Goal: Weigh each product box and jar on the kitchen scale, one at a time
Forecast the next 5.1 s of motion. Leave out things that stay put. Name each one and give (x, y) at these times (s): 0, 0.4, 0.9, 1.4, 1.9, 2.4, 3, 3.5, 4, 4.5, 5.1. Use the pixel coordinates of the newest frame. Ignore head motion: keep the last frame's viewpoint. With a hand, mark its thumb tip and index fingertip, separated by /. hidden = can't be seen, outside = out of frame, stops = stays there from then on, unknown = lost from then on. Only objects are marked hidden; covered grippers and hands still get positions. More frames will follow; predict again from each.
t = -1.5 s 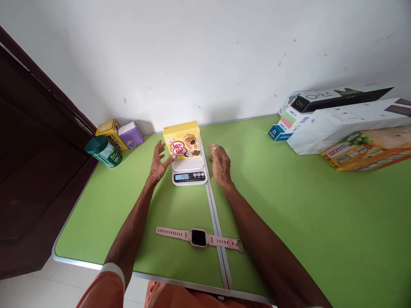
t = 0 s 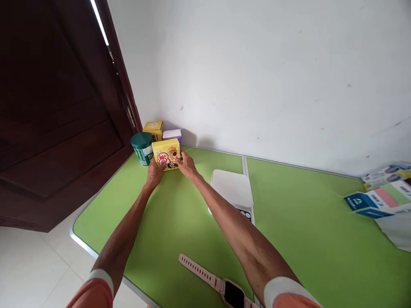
yellow cookie box: (167, 155) (167, 156) (163, 151) (164, 147) stops
orange cracker box: outside outside outside outside outside outside outside outside outside (326, 232) (236, 171)
left hand: (169, 164)/(160, 158) (161, 169)/(155, 164) (165, 171)/(164, 161) (169, 170)/(166, 162) (213, 174)/(209, 169) (218, 174)/(213, 171) (233, 180)/(223, 170) outside outside (332, 264)/(317, 221) (242, 184)/(237, 159)
right hand: (174, 160)/(174, 154) (174, 163)/(176, 162) (172, 163)/(173, 156) (181, 172)/(184, 158) (308, 222)/(308, 213) (403, 267)/outside outside outside unknown

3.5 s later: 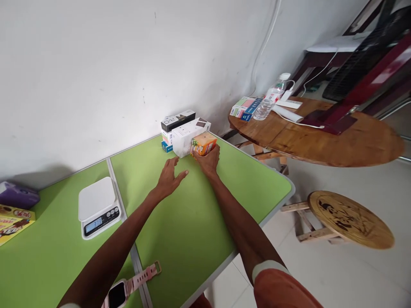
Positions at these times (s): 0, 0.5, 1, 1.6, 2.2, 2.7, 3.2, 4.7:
orange cracker box: (204, 145) (202, 164) (145, 186) (88, 188) (90, 187) (91, 187) (91, 187) (87, 191)
left hand: (187, 171)/(180, 159) (204, 178)/(191, 164) (137, 211)/(130, 188) (83, 202)/(78, 180) (82, 198)/(79, 179) (53, 213)/(78, 196) (52, 214)/(78, 197) (94, 200)/(72, 183)

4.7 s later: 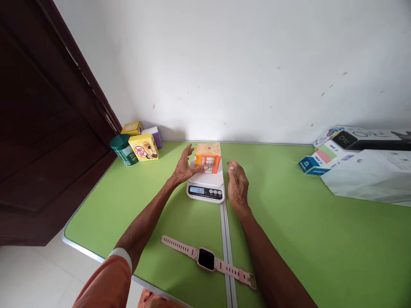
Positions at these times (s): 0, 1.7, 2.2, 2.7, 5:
orange cracker box: (208, 158) (133, 164) (134, 160) stops
large white product box: (371, 176) (371, 176) (371, 176) (371, 176) (358, 183)
left hand: (209, 169)/(193, 145) (137, 170)/(128, 166) (138, 168)/(130, 169) (181, 177)/(180, 181) (188, 167)/(190, 165)

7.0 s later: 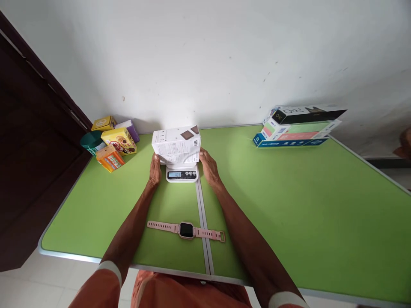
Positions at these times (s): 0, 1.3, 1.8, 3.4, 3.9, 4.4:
large white product box: (177, 145) (183, 145) (186, 146) (103, 171) (97, 173) (97, 173)
left hand: (155, 155)/(162, 150) (160, 155)/(166, 151) (160, 158)/(166, 152) (97, 179)/(88, 178) (128, 186)/(115, 183) (162, 157)/(151, 154)

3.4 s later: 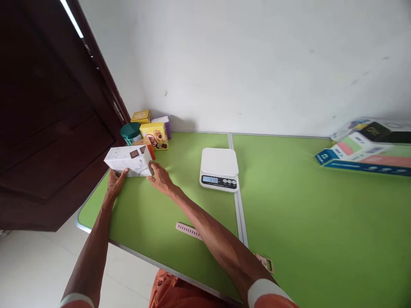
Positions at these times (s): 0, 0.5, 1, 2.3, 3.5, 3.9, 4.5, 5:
slim black and white PRO box: (387, 132) (387, 132) (387, 132) (403, 129) (391, 180) (392, 176) (217, 156) (217, 159)
long green and pink box: (372, 151) (372, 151) (372, 151) (408, 146) (395, 201) (380, 198) stops
left hand: (128, 168)/(119, 166) (157, 181)/(143, 175) (198, 157)/(182, 151) outside/(378, 117) (390, 184)/(350, 169) (379, 182)/(338, 160) (211, 161)/(200, 150) (197, 154)/(194, 149)
right hand: (146, 177)/(144, 165) (168, 193)/(164, 179) (250, 186)/(244, 181) outside outside unknown

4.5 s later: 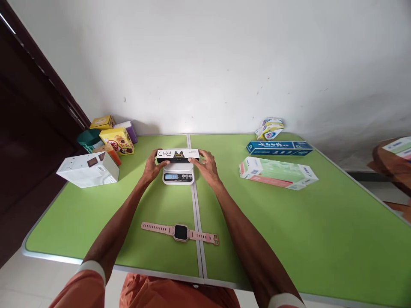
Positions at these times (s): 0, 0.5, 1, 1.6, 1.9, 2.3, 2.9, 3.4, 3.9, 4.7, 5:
slim black and white PRO box: (178, 156) (178, 158) (178, 157) (178, 157) (178, 157) (177, 158) (140, 174) (87, 200) (91, 190) (90, 187) (90, 187)
left hand: (171, 160)/(163, 151) (158, 156)/(159, 151) (153, 154)/(160, 150) (152, 155)/(159, 150) (152, 154)/(158, 150) (169, 163)/(161, 151) (136, 188)/(129, 180) (80, 210)/(73, 202) (86, 196)/(76, 186) (112, 191)/(103, 187) (153, 161)/(154, 159)
right hand: (188, 158)/(193, 152) (204, 155)/(195, 153) (205, 155)/(195, 153) (205, 155)/(194, 153) (204, 155)/(194, 153) (198, 157)/(194, 153) (153, 164)/(151, 157) (106, 197)/(104, 188) (107, 198)/(107, 192) (153, 187)/(150, 181) (223, 178)/(218, 178)

